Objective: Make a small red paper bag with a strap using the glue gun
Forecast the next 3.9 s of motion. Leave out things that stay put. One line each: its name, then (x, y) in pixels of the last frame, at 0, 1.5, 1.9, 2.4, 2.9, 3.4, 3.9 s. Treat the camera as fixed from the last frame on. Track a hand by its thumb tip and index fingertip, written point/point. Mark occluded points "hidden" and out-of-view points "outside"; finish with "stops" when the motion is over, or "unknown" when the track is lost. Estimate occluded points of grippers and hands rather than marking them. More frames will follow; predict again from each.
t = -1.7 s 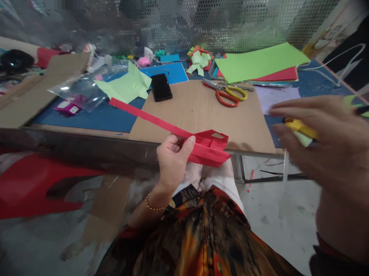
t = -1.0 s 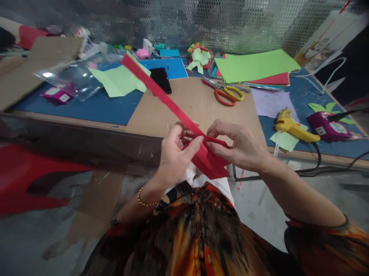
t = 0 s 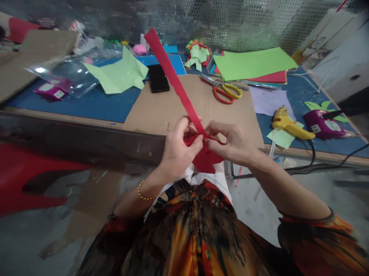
red paper bag with strap: (204, 153) (205, 152) (211, 166) (207, 171) (206, 172) (213, 166) (215, 173)
left hand: (269, 132)/(271, 114) (275, 143)/(274, 139) (285, 174)/(277, 155) (278, 165)/(273, 159) (275, 172)/(271, 159) (275, 172)/(273, 158) (274, 175)/(272, 158)
right hand: (275, 136)/(276, 138) (280, 171)/(290, 146) (288, 176)/(286, 160) (287, 183)/(275, 169) (295, 181)/(289, 168) (283, 179)/(277, 169) (283, 176)/(275, 173)

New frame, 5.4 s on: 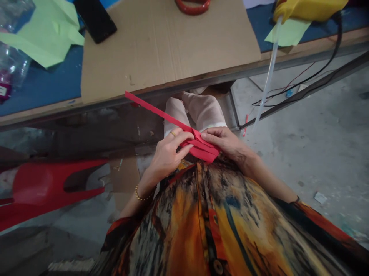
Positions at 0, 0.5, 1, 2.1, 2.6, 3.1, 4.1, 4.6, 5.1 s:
red paper bag with strap: (199, 147) (202, 148) (200, 153) (202, 152) (203, 149) (197, 148) (163, 185) (120, 168) (147, 172)
left hand: (259, 137)/(264, 135) (257, 143)/(263, 140) (261, 148)/(256, 138) (269, 150)/(258, 142) (264, 153)/(259, 138) (260, 142)/(254, 136) (232, 139)/(240, 119) (211, 126)/(216, 96) (227, 128)/(237, 104)
right hand: (266, 130)/(269, 137) (265, 136)/(268, 142) (262, 144)/(265, 144) (265, 146)/(266, 143) (269, 132)/(266, 140) (277, 140)/(267, 137) (262, 88)/(249, 53) (257, 95)/(246, 86) (249, 93)/(244, 64)

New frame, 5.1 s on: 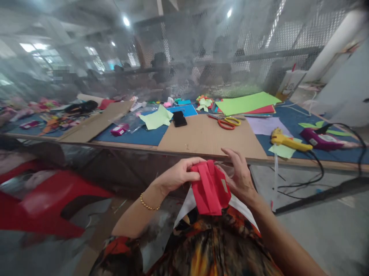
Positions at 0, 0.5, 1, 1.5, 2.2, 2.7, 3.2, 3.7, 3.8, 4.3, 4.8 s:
red paper bag with strap: (210, 187) (211, 190) (222, 156) (236, 156) (242, 154) (243, 154) (238, 164) (228, 180) (227, 183) (240, 183) (241, 184)
left hand: (273, 176)/(281, 164) (276, 175)/(279, 162) (274, 156)/(276, 148) (282, 162)/(281, 154) (284, 163)/(284, 153) (285, 165)/(283, 156) (281, 177)/(276, 163) (287, 191)/(288, 198) unknown
right hand: (287, 160)/(287, 144) (285, 166)/(279, 160) (307, 184)/(294, 174) (310, 186)/(302, 185) (309, 180)/(307, 186) (304, 180)/(307, 180) (302, 188)/(301, 191) (298, 187)/(298, 196) (299, 184)/(298, 191) (300, 187)/(301, 188) (300, 186)/(302, 188)

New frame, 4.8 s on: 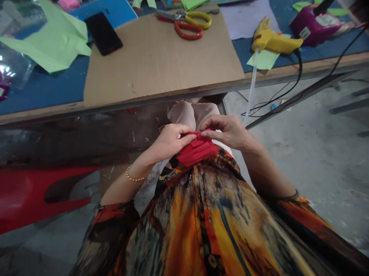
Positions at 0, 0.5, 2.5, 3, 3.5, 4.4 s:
red paper bag with strap: (196, 150) (190, 144) (183, 132) (186, 137) stops
yellow glue gun: (274, 41) (274, 41) (290, 9) (267, 49) (226, 121) (218, 126)
left hand: (264, 130)/(266, 135) (257, 127)/(258, 133) (252, 110)/(255, 114) (251, 110)/(254, 115) (249, 111)/(255, 114) (253, 112)/(258, 114)
right hand: (266, 129)/(270, 129) (278, 103)/(275, 109) outside unknown

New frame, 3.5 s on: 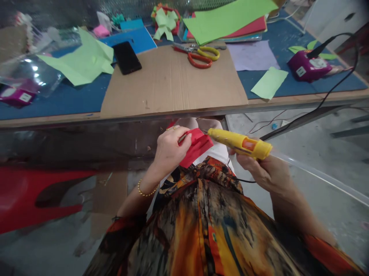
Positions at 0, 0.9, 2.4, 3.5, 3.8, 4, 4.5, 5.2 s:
yellow glue gun: (240, 143) (232, 146) (234, 148) (231, 152) (238, 148) (237, 151) (237, 153) (237, 149)
left hand: (256, 128)/(261, 130) (260, 129)/(264, 131) (260, 130)/(265, 132) (261, 131)/(266, 136) stops
right hand: (306, 150)/(303, 152) (298, 155)/(290, 148) (301, 154)/(299, 153) (300, 157)/(298, 155) (309, 156)/(308, 152) (307, 157)/(304, 152) stops

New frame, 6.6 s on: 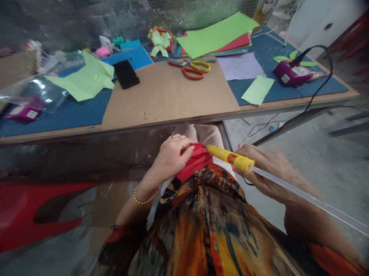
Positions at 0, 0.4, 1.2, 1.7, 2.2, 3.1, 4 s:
red paper bag with strap: (194, 161) (197, 145) (225, 199) (228, 197) (178, 196) (182, 193) (148, 167)
yellow glue gun: (230, 158) (255, 95) (260, 95) stops
left hand: (260, 139)/(264, 146) (254, 136)/(260, 140) (278, 191)/(286, 174) (281, 167)/(278, 166) (237, 150)/(245, 152) (223, 150)/(232, 152) (190, 122)/(199, 121)
right hand: (306, 161)/(306, 160) (350, 104)/(350, 102) (253, 148)/(247, 149) (259, 108)/(261, 115) (239, 81)/(235, 78) (198, 55)/(193, 57) (212, 63)/(214, 66)

